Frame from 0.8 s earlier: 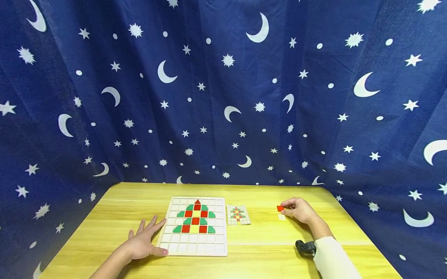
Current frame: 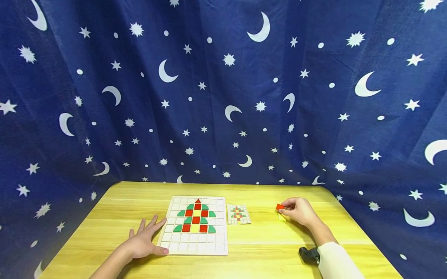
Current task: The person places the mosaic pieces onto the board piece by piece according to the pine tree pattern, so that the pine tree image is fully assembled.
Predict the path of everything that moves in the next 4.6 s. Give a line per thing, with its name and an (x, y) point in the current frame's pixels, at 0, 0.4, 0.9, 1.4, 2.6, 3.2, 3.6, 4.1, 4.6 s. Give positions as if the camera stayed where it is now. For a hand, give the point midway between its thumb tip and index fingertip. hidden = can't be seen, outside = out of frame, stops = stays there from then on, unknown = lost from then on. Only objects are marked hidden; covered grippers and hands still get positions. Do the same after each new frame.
red square mosaic tile: (280, 207) (267, 211) (241, 224) (218, 231) (195, 235) stops
right hand: (286, 212) (273, 216) (246, 230) (223, 238) (197, 241) (197, 241) (197, 242) (226, 226) (234, 232)

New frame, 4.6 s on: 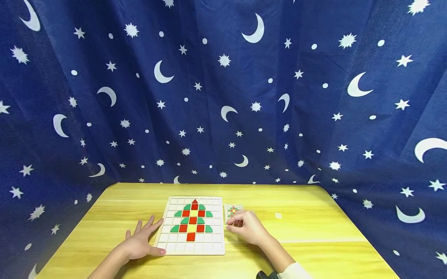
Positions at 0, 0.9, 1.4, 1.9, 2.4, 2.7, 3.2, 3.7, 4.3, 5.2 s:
pale yellow square mosaic tile: (278, 215) (278, 215) (278, 215) (278, 216) (276, 218) (268, 223) (244, 231) (217, 235) (197, 241) (190, 244)
right hand: (231, 231) (272, 218) (282, 221) (284, 222) (282, 223) (274, 228) (249, 238) (222, 242) (201, 248) (194, 250)

